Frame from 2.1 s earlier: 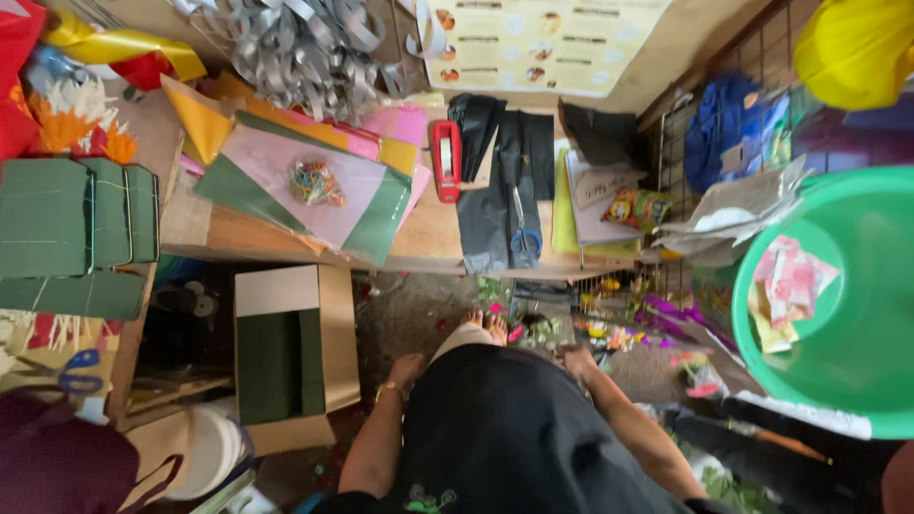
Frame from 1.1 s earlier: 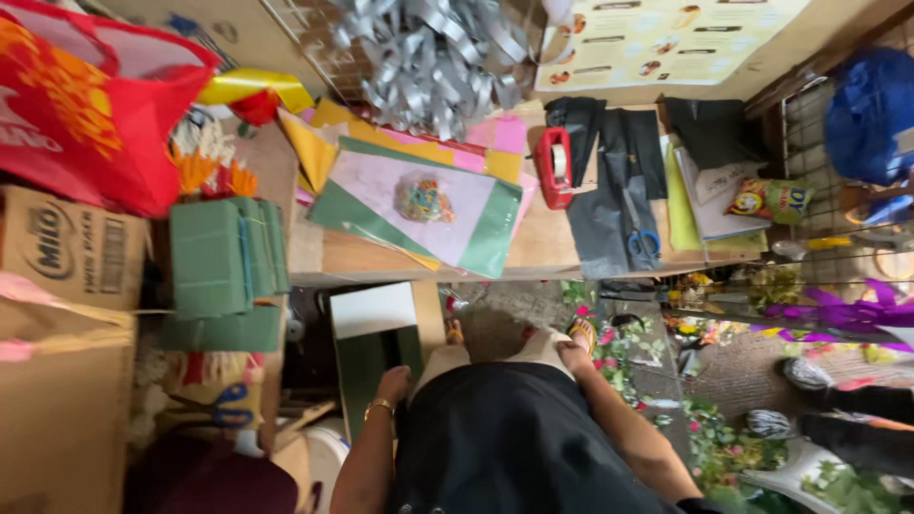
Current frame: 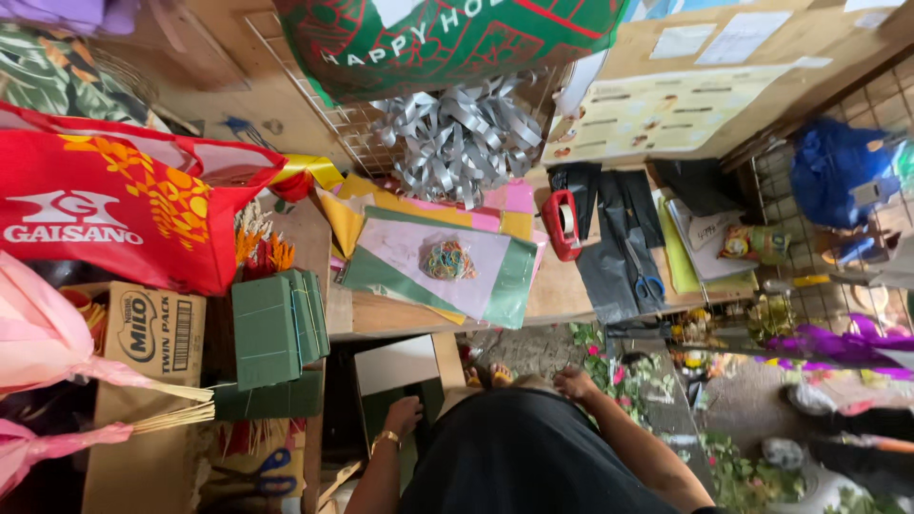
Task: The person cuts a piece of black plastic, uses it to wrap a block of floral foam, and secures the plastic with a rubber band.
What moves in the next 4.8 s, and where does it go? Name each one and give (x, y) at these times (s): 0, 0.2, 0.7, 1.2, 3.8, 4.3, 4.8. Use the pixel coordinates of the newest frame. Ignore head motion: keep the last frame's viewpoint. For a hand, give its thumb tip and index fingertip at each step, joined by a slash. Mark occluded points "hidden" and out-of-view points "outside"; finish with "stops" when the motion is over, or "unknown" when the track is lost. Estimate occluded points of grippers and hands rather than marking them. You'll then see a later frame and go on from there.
left hand: (422, 390)/(426, 392) (428, 398)/(427, 391) (388, 361)/(390, 361) (492, 298)/(508, 282) unknown
right hand: (549, 374)/(553, 377) (550, 378)/(546, 379) (601, 333)/(596, 337) (561, 360)/(507, 295) unknown

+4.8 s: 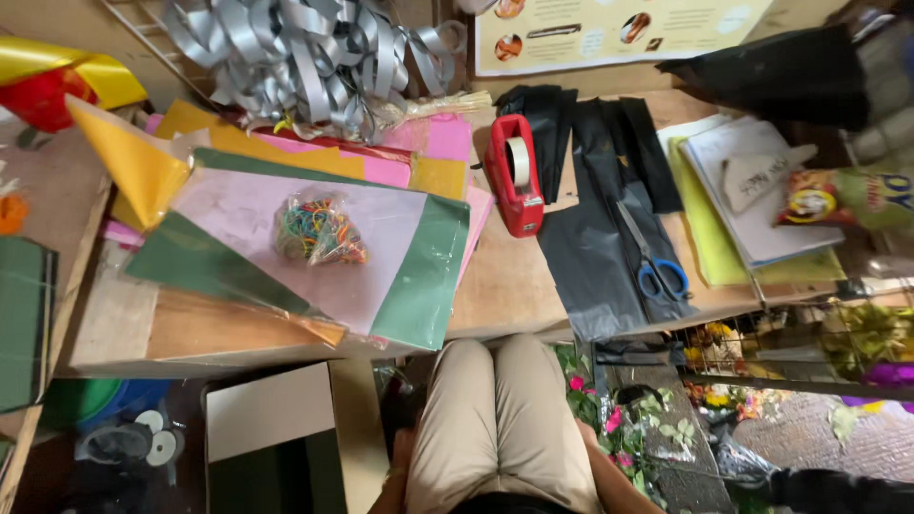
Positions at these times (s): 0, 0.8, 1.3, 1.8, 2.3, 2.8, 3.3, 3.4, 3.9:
blue-handled scissors: (650, 263) (650, 263) (637, 269) (697, 382) (635, 373) (592, 439) (601, 442) (576, 437) (543, 393)
black plastic sheet: (607, 264) (607, 264) (607, 264) (607, 264) (605, 277) (549, 334) (359, 356) (392, 359) (442, 328)
left hand: (431, 452)/(441, 482) (470, 448)/(433, 412) (468, 452)/(431, 415) (467, 448)/(431, 413) (469, 447)/(435, 414) (530, 416)/(522, 414) (455, 490)/(443, 444) (503, 434)/(498, 418) (506, 411)/(500, 408)
right hand: (558, 432)/(556, 437) (659, 301)/(659, 277) (634, 307)/(636, 263) (692, 363)/(687, 351) (636, 351)/(638, 354) (581, 416)/(592, 420) (571, 437)/(589, 425) (555, 435)/(565, 419) (517, 383)/(531, 383)

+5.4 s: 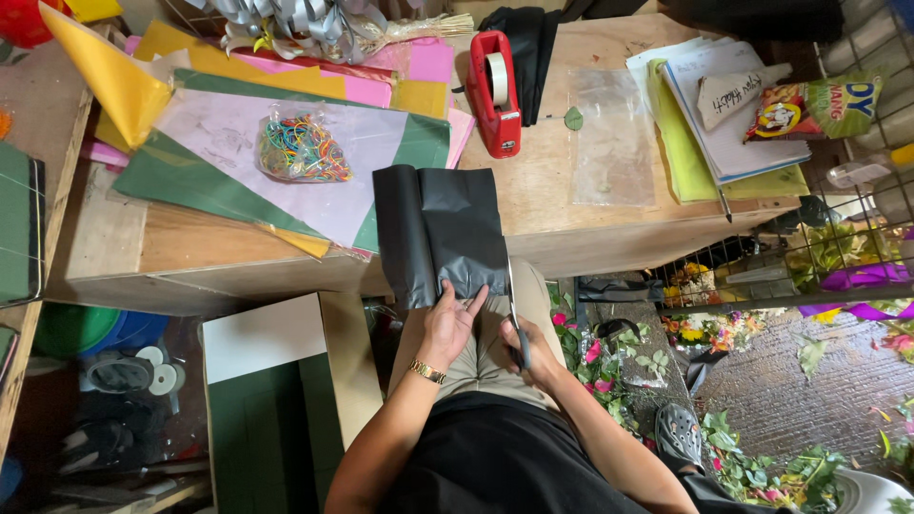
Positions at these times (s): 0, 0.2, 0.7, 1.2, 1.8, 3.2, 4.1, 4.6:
blue-handled scissors: (516, 321) (516, 326) (518, 314) (523, 308) (540, 263) (635, 175) stops
black plastic sheet: (441, 234) (441, 233) (445, 243) (454, 250) (470, 290) (476, 315) (520, 269) (547, 271)
left hand: (443, 282)/(457, 288) (443, 283)/(459, 290) (449, 296)/(463, 294) (454, 305)/(468, 304) (457, 344)/(468, 354) (407, 335)/(422, 337) (333, 367)/(328, 363) (335, 427)/(318, 422)
right hand: (502, 321)/(500, 338) (499, 326)/(502, 339) (503, 313)/(499, 327) (508, 303)/(507, 320) (528, 254)/(526, 265) (528, 274)/(527, 287) (584, 261)/(573, 276) (609, 264)/(597, 279)

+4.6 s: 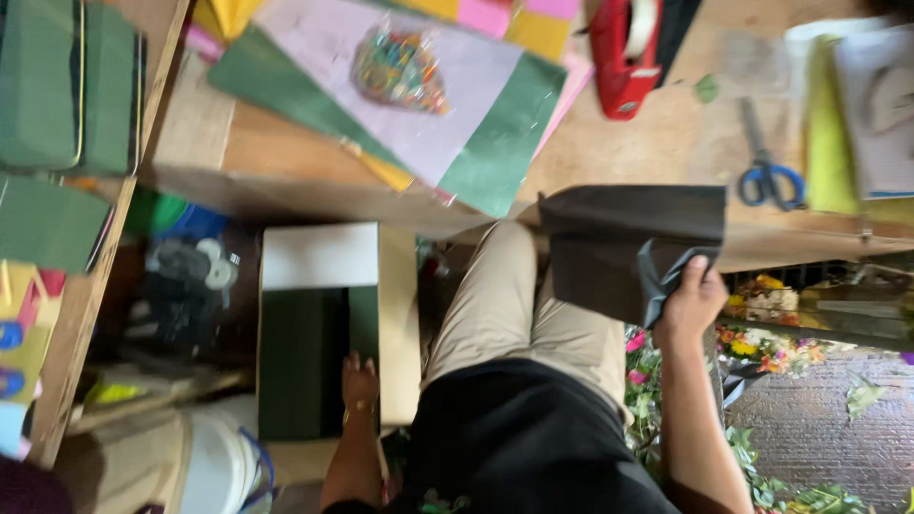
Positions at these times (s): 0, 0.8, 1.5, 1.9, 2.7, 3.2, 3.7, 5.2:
black plastic sheet: (631, 250) (616, 252) (624, 245) (614, 251) (598, 251) (595, 252) (597, 259) (606, 259)
green floral foam block: hidden (360, 338) (359, 366) (355, 370) (363, 371) (356, 371) (353, 365) (372, 332)
left hand: (370, 352)/(354, 344) (377, 374)/(336, 353) (376, 387)/(337, 374) (374, 381)/(340, 366) (373, 410)/(337, 389) (369, 407)/(331, 392) (364, 410)/(322, 399) (383, 331)/(365, 317)
right hand: (700, 257)/(681, 270) (683, 257)/(666, 275) (688, 260)/(674, 281) (688, 257)/(671, 276) (651, 261)/(639, 274) (649, 261)/(637, 275) (662, 265)/(647, 276) (667, 271)/(656, 288)

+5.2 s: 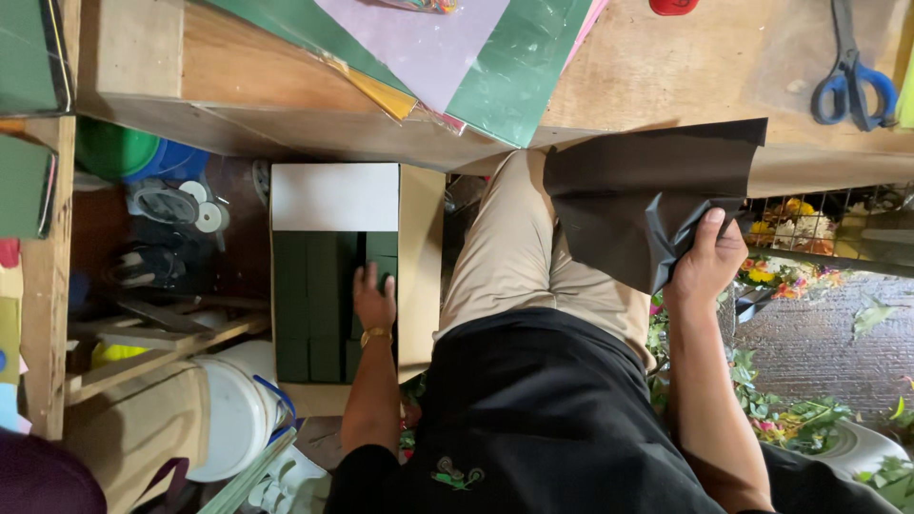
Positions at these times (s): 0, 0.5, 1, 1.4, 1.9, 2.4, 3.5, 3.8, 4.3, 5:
black plastic sheet: (646, 197) (639, 200) (647, 201) (641, 230) (634, 213) (638, 212) (779, 230) (840, 256) (653, 57) (623, 99)
green floral foam block: (380, 278) (374, 270) (371, 273) (370, 282) (368, 278) (383, 269) (531, 143) (664, 87) (761, 55) (754, 53)
left hand: (391, 276)/(371, 262) (390, 281)/(356, 261) (389, 288)/(348, 267) (378, 293)/(347, 276) (386, 289)/(346, 261) (397, 296)/(358, 276) (455, 193)/(456, 173) (612, 117)/(552, 86) (600, 96)/(572, 104) (567, 124)/(540, 94)
right hand: (719, 211)/(704, 230) (716, 210)/(702, 240) (723, 218)/(704, 240) (730, 223)/(715, 239) (710, 218)/(694, 239) (714, 220)/(698, 239) (876, 266)/(848, 251) outside (616, 179)/(619, 143) (724, 135)/(752, 137)

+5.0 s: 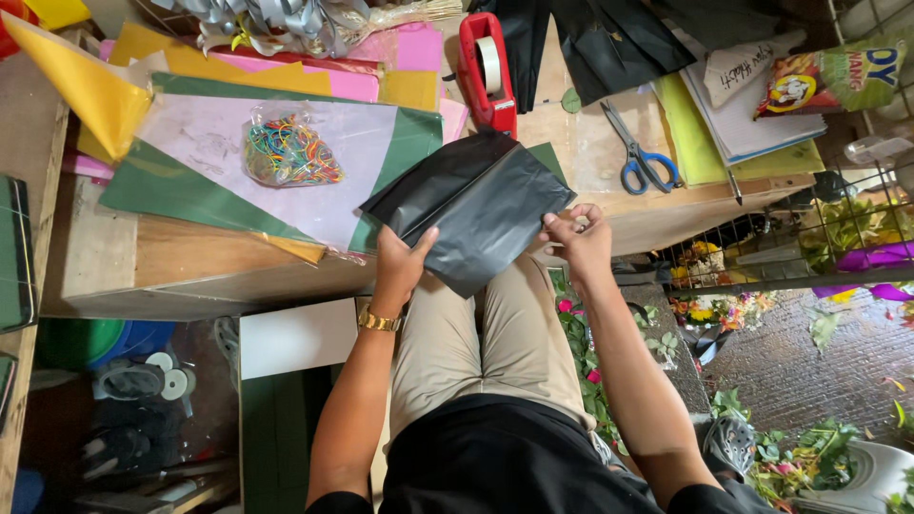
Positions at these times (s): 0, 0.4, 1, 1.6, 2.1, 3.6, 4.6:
black plastic sheet: (468, 207) (470, 211) (474, 163) (482, 217) (475, 216) (510, 199) (514, 194)
left hand: (433, 233)/(410, 216) (439, 227)/(408, 211) (432, 172)/(396, 163) (441, 162)/(422, 146) (438, 163)/(401, 139) (455, 218)/(443, 222) (482, 210)/(487, 198)
right hand: (547, 216)/(570, 212) (563, 207)/(586, 205) (561, 191)/(572, 174) (524, 268)/(531, 277) (542, 266)/(524, 273) (575, 215)/(575, 220) (580, 212)/(580, 216)

